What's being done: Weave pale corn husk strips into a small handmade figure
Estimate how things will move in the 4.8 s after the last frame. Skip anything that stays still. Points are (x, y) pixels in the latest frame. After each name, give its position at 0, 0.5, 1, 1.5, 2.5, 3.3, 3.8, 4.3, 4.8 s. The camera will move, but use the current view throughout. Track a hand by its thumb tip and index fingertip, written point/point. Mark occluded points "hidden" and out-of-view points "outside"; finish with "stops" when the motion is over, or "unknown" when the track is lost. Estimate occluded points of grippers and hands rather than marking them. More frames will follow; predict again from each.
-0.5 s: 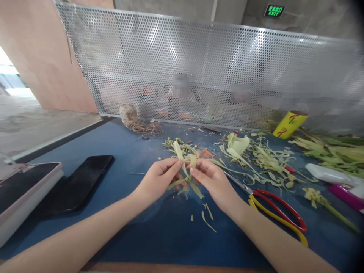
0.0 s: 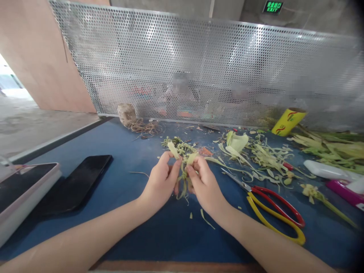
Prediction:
pale green woven corn husk strips: (184, 169) (187, 167) (187, 168) (184, 170) (187, 170) (189, 180) (188, 176) (188, 173) (190, 171)
left hand: (182, 161)/(181, 163) (178, 159)/(175, 164) (181, 162)/(176, 167) (181, 164)/(177, 165) (183, 164)/(181, 178) (196, 185)/(196, 188) (188, 168)/(195, 179) (192, 183)/(191, 174) (191, 178)/(191, 171)
right hand: (188, 166)/(188, 170) (196, 158)/(203, 166) (192, 161)/(199, 170) (183, 174)/(186, 173) (187, 172)/(194, 178) (189, 173)/(186, 173) (193, 172)/(188, 170) (193, 179)/(190, 173) (194, 176)/(196, 177)

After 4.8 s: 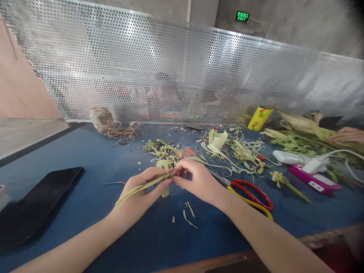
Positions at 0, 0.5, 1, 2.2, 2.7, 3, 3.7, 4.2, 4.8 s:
pale green woven corn husk strips: (168, 175) (163, 180) (162, 183) (167, 188) (171, 180) (169, 179) (174, 173) (174, 173) (175, 177)
left hand: (170, 183)/(170, 176) (170, 181)/(167, 180) (171, 183)/(166, 190) (171, 187)/(170, 196) (168, 182)/(170, 175) (168, 180)/(174, 192) (163, 176)/(164, 187) (176, 186)/(166, 173) (175, 192)/(169, 179)
right hand: (173, 180)/(176, 181) (178, 178)/(179, 184) (176, 182)/(179, 188) (177, 183)/(182, 189) (178, 175)/(184, 189) (171, 174)/(171, 179) (177, 163)/(184, 174) (176, 164)/(183, 173) (175, 166)/(182, 174)

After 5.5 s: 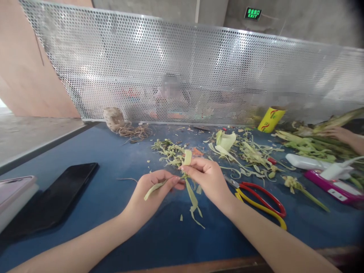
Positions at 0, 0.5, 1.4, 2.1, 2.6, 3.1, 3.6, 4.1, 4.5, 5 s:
pale green woven corn husk strips: (185, 177) (183, 179) (172, 172) (175, 171) (172, 172) (176, 178) (178, 180) (178, 182) (169, 182) (171, 185)
left hand: (180, 178)/(181, 185) (187, 188)/(182, 176) (173, 172)/(175, 166) (174, 177)/(174, 175) (171, 171)/(171, 167) (179, 184)/(181, 184) (178, 192)/(184, 191) (185, 193)/(186, 190) (185, 197)/(184, 197) (186, 194)/(190, 196)
right hand: (183, 168)/(185, 175) (183, 168)/(181, 174) (181, 182)/(178, 178) (181, 168)/(186, 172) (193, 168)/(183, 159) (182, 179)/(183, 181) (178, 180)/(179, 175) (181, 182)/(182, 184) (184, 191)/(169, 193) (176, 188)/(166, 179)

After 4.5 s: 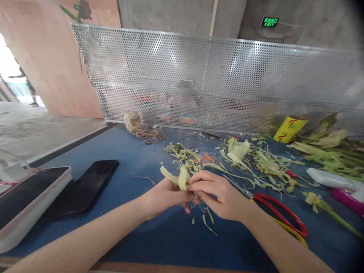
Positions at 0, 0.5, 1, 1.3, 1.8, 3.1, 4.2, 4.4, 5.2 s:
pale green woven corn husk strips: (185, 183) (186, 185) (187, 187) (188, 188) (193, 189) (190, 190) (189, 189) (190, 188) (192, 190)
left hand: (200, 198)/(199, 198) (201, 196)/(204, 198) (203, 194)/(203, 199) (204, 199)/(204, 206) (201, 194)/(202, 198) (198, 205)/(199, 199) (199, 204)/(194, 201) (197, 205)/(197, 195) (198, 201)/(195, 197)
right hand: (199, 192)/(185, 193) (191, 188)/(182, 179) (195, 182)/(193, 179) (193, 184)/(185, 181) (207, 190)/(190, 191) (201, 190)/(200, 192) (203, 197)/(198, 200) (203, 196)/(199, 195) (202, 196)/(193, 188)

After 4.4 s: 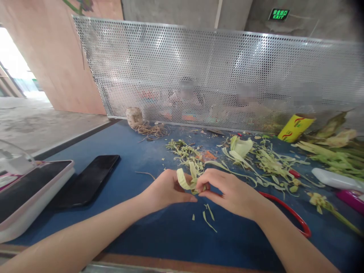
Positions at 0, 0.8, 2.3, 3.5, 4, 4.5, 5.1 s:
pale green woven corn husk strips: (191, 184) (193, 187) (202, 179) (204, 171) (194, 177) (194, 183) (192, 178)
left hand: (198, 201)/(197, 192) (199, 198)/(196, 194) (199, 194)/(186, 172) (194, 185)/(186, 170) (196, 181)/(192, 173) (200, 186)/(195, 189) (190, 168)/(189, 172)
right hand: (204, 193)/(199, 192) (203, 192)/(194, 185) (196, 182)/(197, 179) (209, 160)/(202, 166) (201, 167)/(193, 177) (199, 173)/(212, 187) (192, 182)/(193, 173)

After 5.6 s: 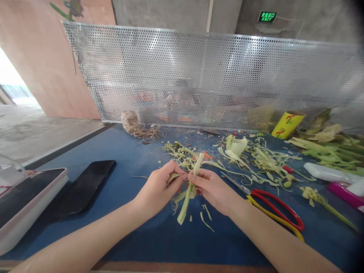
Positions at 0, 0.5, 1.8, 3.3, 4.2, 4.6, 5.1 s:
pale green woven corn husk strips: (190, 182) (192, 176) (187, 176) (182, 169) (179, 169) (178, 169) (190, 178)
left hand: (184, 175)/(181, 181) (192, 187)/(179, 153) (192, 183)/(184, 169) (187, 173)/(187, 166) (177, 158)/(179, 165) (174, 156)/(175, 167) (192, 181)/(187, 184)
right hand: (188, 177)/(188, 182) (189, 177)/(191, 178) (189, 174)/(190, 177) (194, 183)/(201, 188) (193, 189)/(200, 195) (195, 193)/(204, 198) (192, 171)/(191, 175)

